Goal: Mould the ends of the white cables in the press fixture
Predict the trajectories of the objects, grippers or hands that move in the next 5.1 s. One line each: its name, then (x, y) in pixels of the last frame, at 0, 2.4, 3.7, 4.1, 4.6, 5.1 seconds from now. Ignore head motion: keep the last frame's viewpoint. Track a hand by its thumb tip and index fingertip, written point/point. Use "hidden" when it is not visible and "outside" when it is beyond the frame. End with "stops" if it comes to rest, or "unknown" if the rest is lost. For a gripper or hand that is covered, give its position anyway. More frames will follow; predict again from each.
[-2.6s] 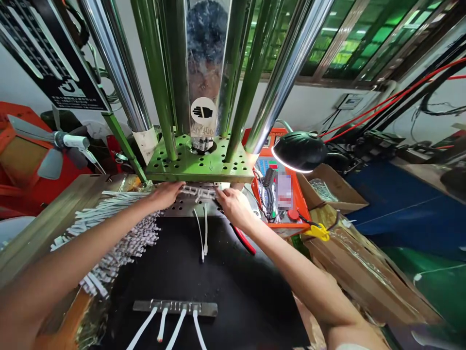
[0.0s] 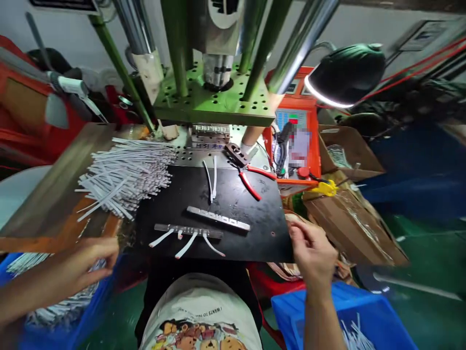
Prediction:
slotted metal fixture bar: (218, 219) (218, 219) (218, 219) (213, 218) (185, 227) (190, 224)
slotted metal fixture bar: (188, 231) (216, 133) hidden hidden hidden hidden
short white cable: (180, 234) (205, 145) (205, 151) stops
short white cable: (186, 245) (216, 146) (215, 153) stops
short white cable: (213, 247) (224, 143) (224, 153) stops
short white cable: hidden hidden hidden hidden (132, 172) (219, 196)
left hand: (120, 253)/(120, 261) (207, 148)/(205, 137) (140, 242)/(163, 226) (130, 201)/(132, 194) (115, 173)/(113, 173) (172, 223)/(176, 220)
right hand: (292, 232)/(290, 225) (225, 144)/(227, 139) (262, 250)/(253, 230) (228, 229)/(226, 217) (151, 177)/(153, 178) (208, 217)/(203, 220)

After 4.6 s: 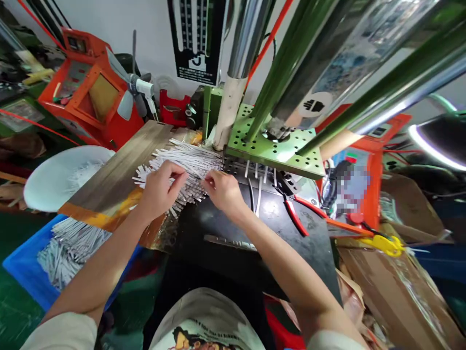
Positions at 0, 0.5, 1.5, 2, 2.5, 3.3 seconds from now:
slotted metal fixture bar: (232, 243) (238, 242) (237, 245) (238, 244) (238, 244) (243, 243)
short white cable: hidden (204, 240) (238, 273) (239, 258) (239, 258) (228, 246)
short white cable: (194, 176) (274, 221) (264, 266) (263, 268) (263, 268) (253, 261)
short white cable: hidden hidden hidden hidden (186, 241) (207, 250)
short white cable: hidden hidden hidden hidden (283, 235) (264, 262)
left hand: (186, 175)/(183, 174) (223, 236)/(227, 234) (235, 248)/(236, 250) (175, 188)/(173, 188) (197, 210)/(201, 200) (223, 241)/(230, 243)
right hand: (205, 183)/(205, 184) (254, 239)/(249, 241) (254, 250)/(239, 248) (215, 170)/(210, 172) (265, 249)/(261, 250) (259, 253)/(254, 256)

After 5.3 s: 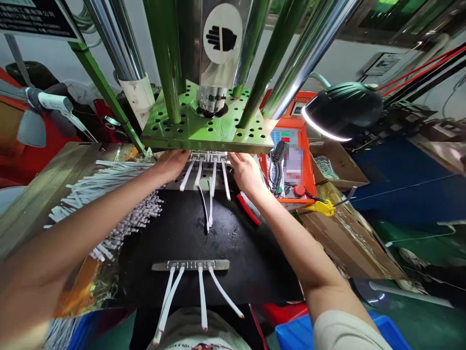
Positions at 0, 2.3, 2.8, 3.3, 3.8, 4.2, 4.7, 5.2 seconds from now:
slotted metal fixture bar: (209, 157) (220, 251) (220, 251) (220, 251) (220, 251) (220, 251) (223, 250) (210, 267)
white plastic moulding runner: (209, 156) (223, 250) (223, 250) (223, 250) (223, 250) (223, 250) (222, 249) (246, 229)
short white cable: (187, 175) (211, 276) (211, 276) (211, 276) (211, 276) (211, 276) (198, 290) (187, 303)
short white cable: (199, 174) (226, 265) (226, 265) (226, 265) (226, 265) (226, 265) (212, 277) (199, 290)
short white cable: (214, 177) (249, 275) (249, 275) (249, 275) (249, 275) (249, 275) (239, 289) (229, 303)
short white cable: (226, 180) (266, 273) (266, 273) (266, 273) (266, 273) (266, 273) (248, 256) (243, 301)
short white cable: (172, 297) (198, 172) (198, 169) (198, 176) stops
short white cable: (202, 297) (212, 171) (210, 168) (211, 177) stops
short white cable: (165, 303) (190, 172) stops
short white cable: (225, 294) (219, 172) (218, 170) (220, 177) stops
left hand: (183, 166)/(190, 158) (187, 157)/(193, 154) (187, 164)/(197, 152) (135, 300)/(150, 276) (124, 292)/(150, 274) (126, 296)/(150, 274) (190, 254)/(194, 255) (174, 273)/(181, 271)
right hand: (234, 163)/(226, 158) (221, 150)/(216, 149) (225, 165)/(217, 157) (278, 288)/(261, 268) (284, 290)/(261, 264) (283, 291)/(262, 264) (244, 251)/(238, 253) (258, 205)/(252, 201)

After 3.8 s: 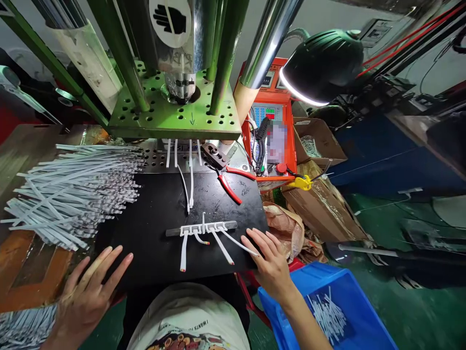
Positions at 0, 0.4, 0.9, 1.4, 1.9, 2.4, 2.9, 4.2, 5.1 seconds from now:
slotted metal fixture bar: (202, 228) (202, 228) (204, 228) (192, 244) (193, 244) (182, 252) (182, 252) (183, 249) (181, 249)
white plastic moulding runner: (204, 227) (204, 227) (203, 227) (227, 207) hidden hidden hidden hidden hidden
short white cable: (183, 253) (183, 253) (174, 266) (165, 279) (168, 239) (170, 210) (174, 201) stops
short white cable: (200, 240) (200, 240) (188, 253) (177, 265) (176, 281) (173, 209) (177, 201) stops
short white cable: (223, 247) (223, 247) (213, 260) (204, 273) (200, 273) (202, 199) hidden (197, 192) (197, 192)
short white cable: (239, 244) (239, 244) (225, 230) (218, 270) (219, 267) (206, 191) hidden (198, 191) (198, 191)
short white cable: hidden hidden hidden hidden hidden hidden hidden (172, 265) (188, 274)
short white cable: hidden hidden hidden hidden hidden hidden hidden (148, 187) (138, 188)
left hand: (106, 275)/(131, 257) (109, 278)/(131, 256) (171, 234)/(175, 235) (155, 253)/(162, 251) (166, 268)/(183, 259) (182, 201)/(177, 217) (69, 191)/(73, 190) (174, 257)/(179, 255) (78, 222)/(79, 217)
right hand: (261, 257)/(241, 237) (260, 258)/(242, 237) (223, 226)/(217, 229) (238, 182)/(232, 179) (232, 251)/(220, 241) (201, 194)/(213, 204) (113, 179)/(116, 182) (192, 255)/(188, 255) (160, 193)/(164, 199)

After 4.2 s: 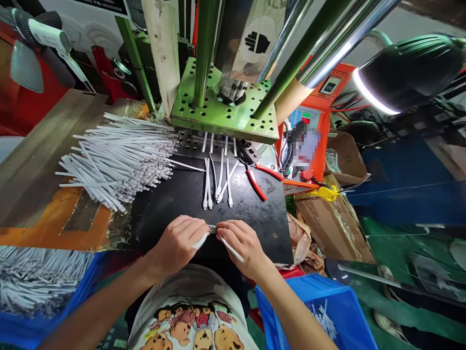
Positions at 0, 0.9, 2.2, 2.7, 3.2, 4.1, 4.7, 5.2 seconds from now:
slotted metal fixture bar: hidden hidden (225, 114) (221, 114) (222, 122) (235, 239) (208, 237) (208, 237)
slotted metal fixture bar: (212, 229) (210, 229) (211, 228) (208, 229) (208, 229) (192, 194) hidden hidden
white plastic moulding runner: hidden hidden (225, 114) (222, 114) (222, 122) (235, 240) (211, 241) (211, 241)
short white cable: (213, 143) (213, 143) (213, 143) (211, 135) (206, 151) (220, 279) (202, 269) (202, 269)
short white cable: (226, 146) (226, 146) (226, 146) (225, 138) (222, 156) (257, 285) (218, 268) (218, 268)
short white cable: (205, 142) (205, 142) (205, 142) (204, 134) (196, 150) (231, 283) (191, 268) (191, 268)
short white cable: (235, 147) (235, 147) (235, 147) (233, 139) (233, 156) (273, 282) (229, 266) (229, 266)
short white cable: (200, 241) (216, 252) (205, 258) (202, 259) (202, 259) (172, 242) (215, 134) (215, 132)
short white cable: (232, 250) (239, 248) (232, 251) (228, 255) (228, 255) (203, 238) (231, 133) (227, 136)
short white cable: hidden (113, 203) (197, 258) (198, 247) (198, 247) (165, 229) (209, 131) (210, 131)
short white cable: (186, 166) (178, 165) (240, 265) (239, 262) (239, 262) (216, 248) (239, 137) (233, 140)
left hand: (204, 234)/(208, 234) (122, 186)/(123, 182) (190, 234)/(199, 231) unknown
right hand: (221, 236)/(215, 236) (195, 174)/(197, 181) (233, 235)/(224, 235) (240, 111)/(239, 107) (247, 132)/(239, 129) (267, 246)/(253, 234) unknown

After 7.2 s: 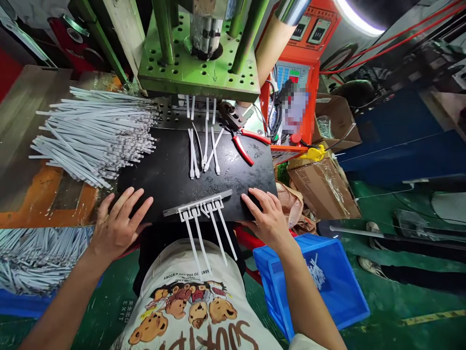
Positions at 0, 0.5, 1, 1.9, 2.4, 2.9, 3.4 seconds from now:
slotted metal fixture bar: (197, 203) (199, 191) (200, 195) (200, 184) (200, 187) (201, 186) hidden
white plastic moulding runner: (201, 207) (199, 192) (200, 190) hidden hidden hidden hidden
short white cable: (202, 243) (191, 174) (195, 209) (191, 230) (226, 222) (193, 149) (193, 148)
short white cable: (218, 239) (212, 169) (220, 209) (220, 216) (233, 211) (201, 139) (201, 139)
short white cable: (193, 244) (178, 172) (182, 210) (187, 226) (214, 228) (190, 147) (190, 148)
short white cable: (228, 234) (223, 176) (237, 209) (248, 228) (238, 231) (231, 243) (251, 255)
left hand: (148, 218)/(153, 200) (168, 200)/(176, 192) (172, 195)/(174, 200) (182, 205)/(196, 192) (204, 203)/(217, 197) (192, 160)/(187, 154) (234, 189)/(232, 192)
right hand: (247, 216)/(242, 197) (226, 188)/(216, 186) (201, 168)/(195, 177) unknown

